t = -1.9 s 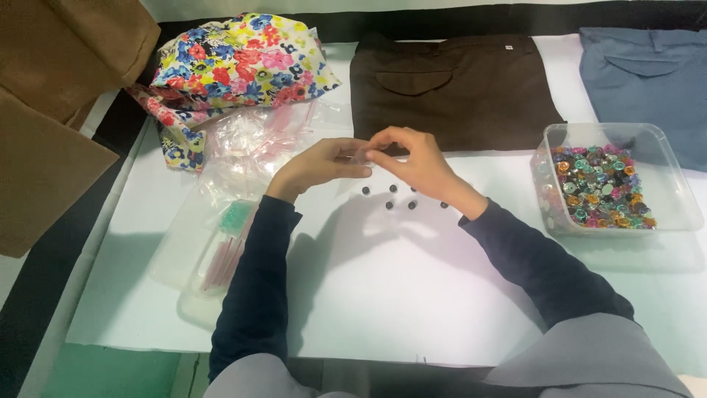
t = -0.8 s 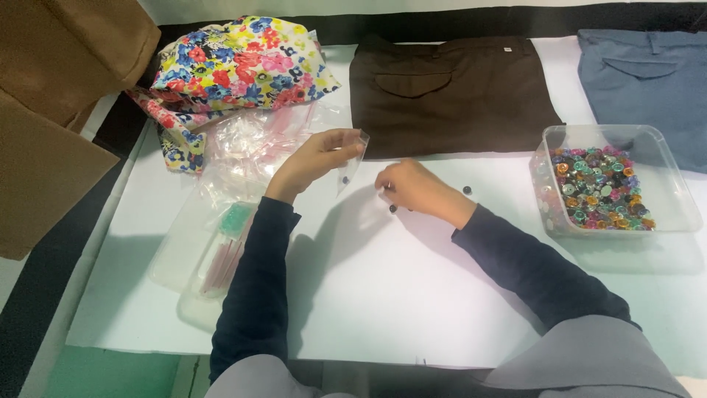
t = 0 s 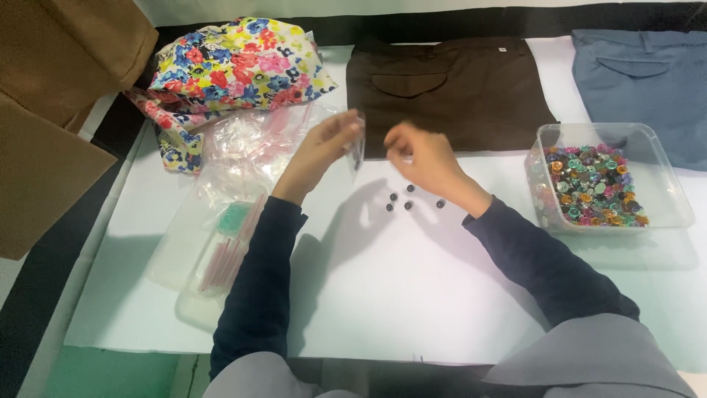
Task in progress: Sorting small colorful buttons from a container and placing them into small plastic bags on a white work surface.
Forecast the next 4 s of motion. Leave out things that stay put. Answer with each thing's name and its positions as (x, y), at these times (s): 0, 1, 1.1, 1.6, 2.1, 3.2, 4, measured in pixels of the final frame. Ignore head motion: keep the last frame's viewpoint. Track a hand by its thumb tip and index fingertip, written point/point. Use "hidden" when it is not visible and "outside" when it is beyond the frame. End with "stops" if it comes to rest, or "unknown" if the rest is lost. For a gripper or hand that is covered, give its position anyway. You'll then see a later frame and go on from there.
small clear zip bag: (356, 147) (372, 157) (368, 156) (363, 156) (368, 171) (368, 160) (377, 160)
left hand: (358, 127)/(358, 113) (372, 165)/(386, 132) (366, 160)/(380, 128) (337, 158)/(357, 117) (385, 172)/(387, 146) (389, 174)/(377, 144) (401, 173)/(387, 143)
right hand: (391, 154)/(388, 143) (380, 148)/(378, 142) (391, 135)/(387, 133) (394, 216)/(387, 211) (400, 131)/(399, 129) (400, 166)/(400, 157) (416, 214)/(406, 208)

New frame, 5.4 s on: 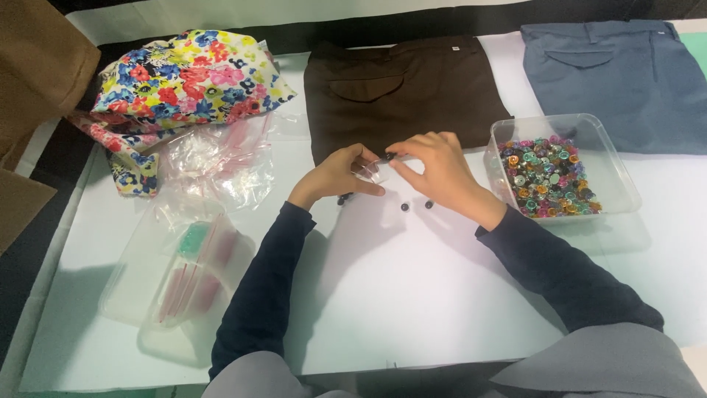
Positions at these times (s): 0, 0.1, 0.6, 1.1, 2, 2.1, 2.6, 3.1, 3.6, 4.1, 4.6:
small clear zip bag: (362, 175) (365, 174) (357, 171) (375, 174) (382, 174) (382, 171) (366, 158) (373, 166) (370, 155) (381, 157) (380, 162)
small dark round button: (424, 185) (424, 185) (424, 185) (424, 185) (398, 156) (403, 149) hidden hidden hidden hidden hidden
left hand: (385, 196)/(376, 167) (387, 193)/(380, 166) (382, 186)/(370, 157) (397, 187)/(389, 161) (405, 187)/(396, 161) (407, 183)/(397, 157) (385, 171)/(373, 143) (396, 177)/(383, 151) (390, 149)/(361, 140) (369, 175)/(368, 171) (379, 187)/(372, 179)
right hand: (393, 164)/(391, 153) (385, 173)/(383, 159) (408, 210)/(403, 212) (396, 158)/(398, 148) (402, 162)/(400, 151) (410, 156)/(405, 147) (427, 204)/(422, 204) (396, 140)/(395, 125) (369, 168)/(362, 162) (381, 161)/(360, 165) (373, 178)/(372, 174)

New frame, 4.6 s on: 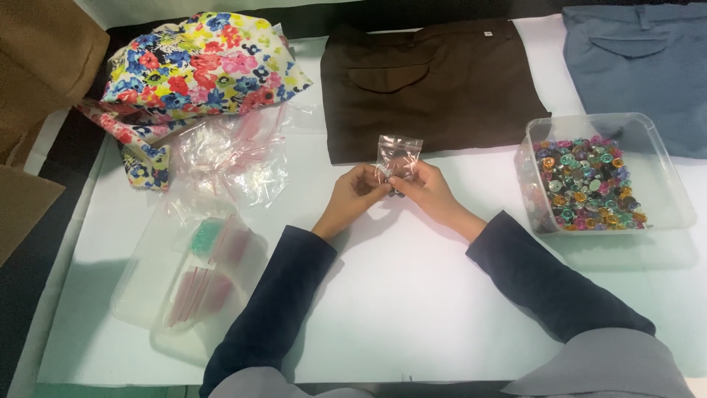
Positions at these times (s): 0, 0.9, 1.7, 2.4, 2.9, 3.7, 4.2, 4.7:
small clear zip bag: (397, 161) (383, 168) (385, 173) (381, 171) (378, 174) (385, 179) stops
left hand: (394, 188)/(387, 178) (379, 190)/(376, 182) (379, 189)/(379, 181) (380, 185)/(374, 189) (378, 189)/(381, 189) (390, 201)/(385, 188) stops
right hand: (389, 179)/(388, 174) (389, 189)/(383, 176) (391, 183)/(385, 180) (389, 183)/(386, 187) stops

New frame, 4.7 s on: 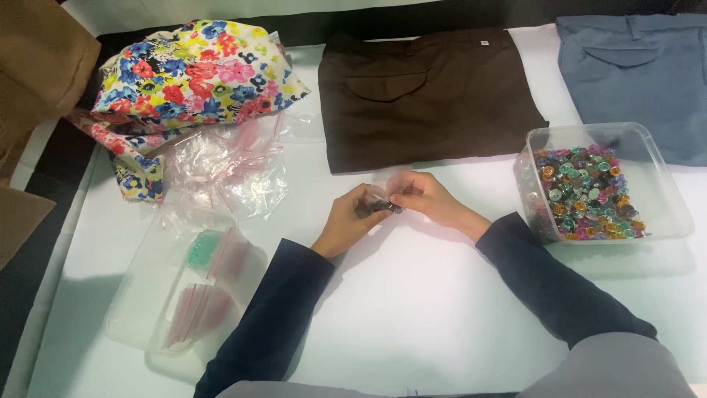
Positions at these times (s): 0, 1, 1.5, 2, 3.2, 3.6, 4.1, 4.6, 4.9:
small clear zip bag: (384, 192) (380, 180) (380, 182) (385, 190) (381, 192) (378, 183) (382, 178) (380, 182) (381, 186)
left hand: (388, 214)/(386, 197) (379, 202)/(383, 195) (376, 202)/(380, 197) (378, 200)/(377, 201) (382, 216)/(379, 197) (385, 213)/(380, 196) (387, 208)/(382, 196) (385, 204)/(382, 200) (382, 206)/(382, 202)

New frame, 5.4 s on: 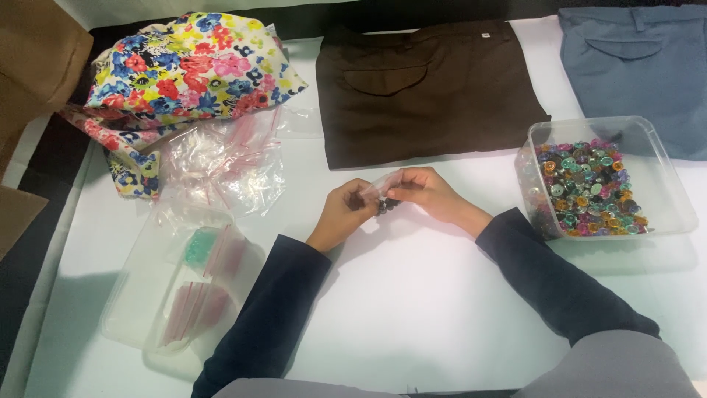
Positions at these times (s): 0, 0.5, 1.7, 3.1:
small clear zip bag: (382, 192) (384, 193) (381, 187) (375, 173)

